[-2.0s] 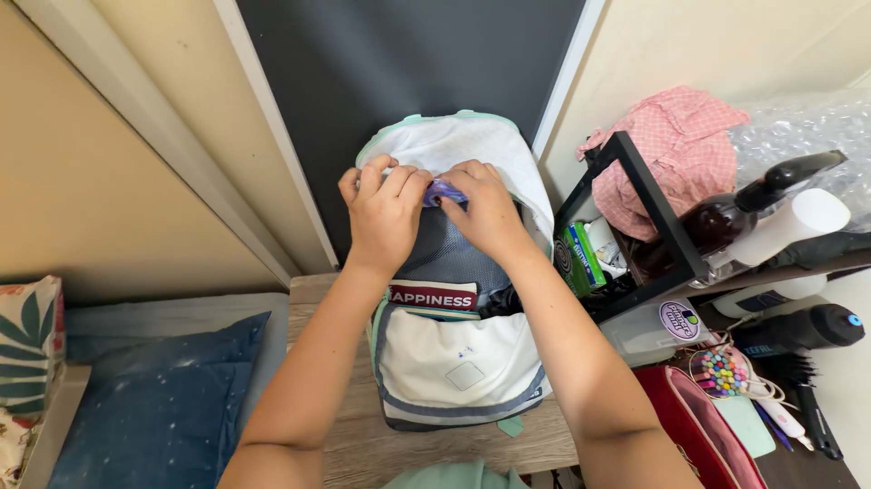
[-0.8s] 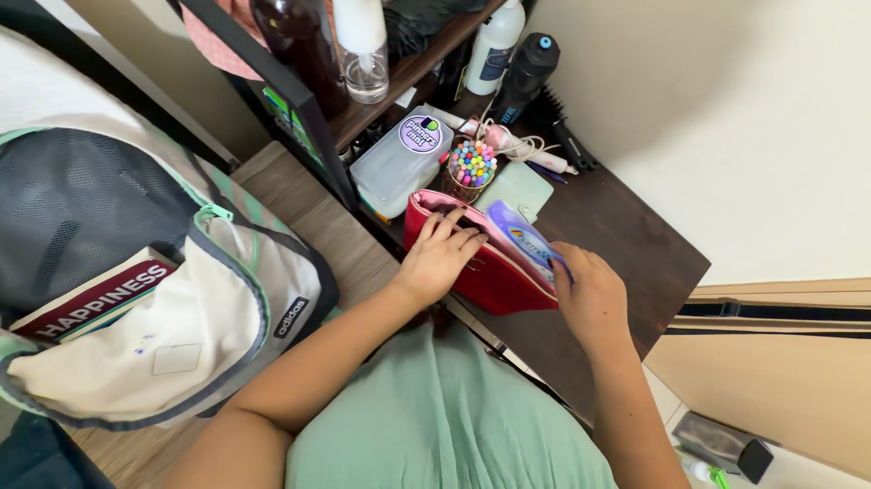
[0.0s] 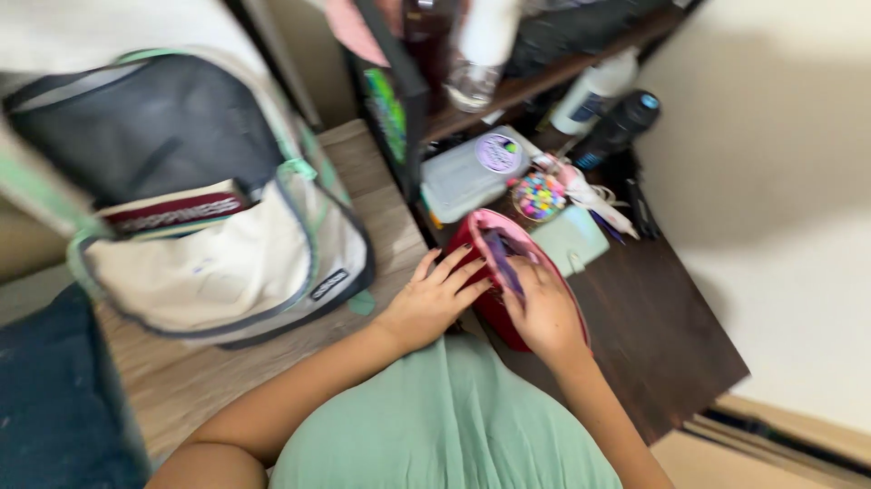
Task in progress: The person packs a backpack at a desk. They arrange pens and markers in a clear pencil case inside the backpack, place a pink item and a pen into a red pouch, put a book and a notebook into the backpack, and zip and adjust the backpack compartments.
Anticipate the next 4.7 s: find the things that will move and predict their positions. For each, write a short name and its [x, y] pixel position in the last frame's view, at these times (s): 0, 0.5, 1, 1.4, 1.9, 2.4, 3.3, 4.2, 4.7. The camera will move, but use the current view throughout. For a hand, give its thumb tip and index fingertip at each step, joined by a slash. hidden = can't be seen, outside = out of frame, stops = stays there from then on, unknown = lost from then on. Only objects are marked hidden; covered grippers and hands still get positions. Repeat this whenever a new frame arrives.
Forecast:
red zip pouch: [510, 278] [526, 250] [526, 250] [526, 250] [526, 250] [526, 250] [526, 250] [502, 285] [513, 291]
Happiness Almanack book: [174, 211] [174, 211] [174, 211] [134, 227] [150, 213] stops
slim clear pen: hidden hidden hidden hidden hidden hidden outside [525, 321] hidden
white and mint backpack: [184, 183] [184, 183] [184, 183] [172, 172] [199, 161] [179, 170] [122, 147] [180, 190] [180, 190]
left hand: [462, 304]/[486, 278] [232, 287]/[200, 247] [156, 288]/[119, 252] [144, 289]/[119, 260] [83, 99]/[81, 63] [156, 66]/[162, 71] outside [503, 324]/[514, 315] [464, 300]/[486, 278]
right hand: [505, 291]/[508, 264] [319, 270]/[299, 238] [157, 221]/[133, 198] [163, 206]/[146, 185] [201, 70]/[182, 24] [201, 97]/[162, 31] [185, 87]/[153, 31] [513, 320]/[524, 304] [522, 285]/[528, 266]

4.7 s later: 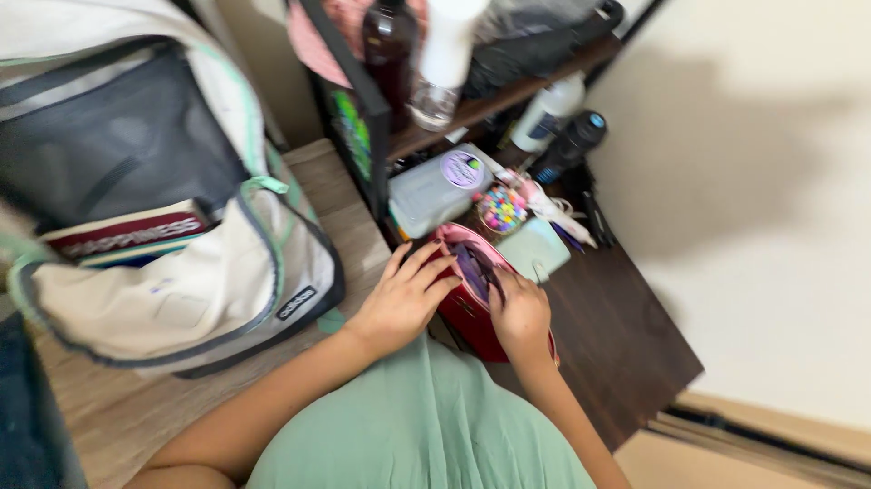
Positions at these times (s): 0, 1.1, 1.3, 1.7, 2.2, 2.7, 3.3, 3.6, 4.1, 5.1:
red zip pouch: [483, 292] [35, 346] stops
Happiness Almanack book: [129, 234] [69, 256] [73, 253] [53, 254] [83, 250] [57, 215] [112, 305] [418, 307] [635, 369] [603, 303]
white and mint backpack: [150, 197] [8, 200] [22, 197] [45, 201] [66, 198] [93, 193] [121, 199] stops
left hand: [436, 302]/[457, 279] [116, 314]/[75, 286] [93, 305]/[68, 293] [84, 307]/[64, 295] [86, 310]/[5, 275] [89, 311]/outside [106, 315]/[106, 291] [359, 310]/[367, 296] [590, 419]/[612, 383] [550, 396]/[563, 374]
right hand: [492, 287]/[497, 269] [134, 243]/[131, 224] [142, 233]/[139, 226] [97, 205]/[114, 176] [144, 234]/[149, 222] [117, 179]/[125, 170] [168, 287]/[159, 256] [459, 376]/[476, 325] [634, 421]/[642, 407] [558, 331]/[581, 310]

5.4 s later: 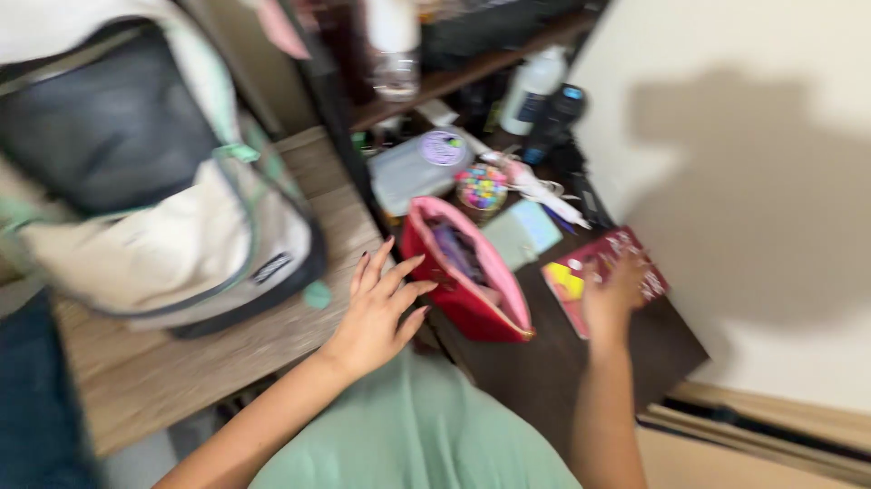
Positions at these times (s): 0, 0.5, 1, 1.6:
Happiness Almanack book: [604, 280] [585, 249] stops
teal notebook: hidden hidden [139, 218] [99, 225]
left hand: [424, 313]/[431, 286] [106, 247]/[50, 206] [121, 280]/[72, 219] [101, 286]/[67, 239]
right hand: [589, 261]/[631, 240] [146, 225]/[116, 196] [146, 211]/[157, 207] [132, 219]/[128, 214]

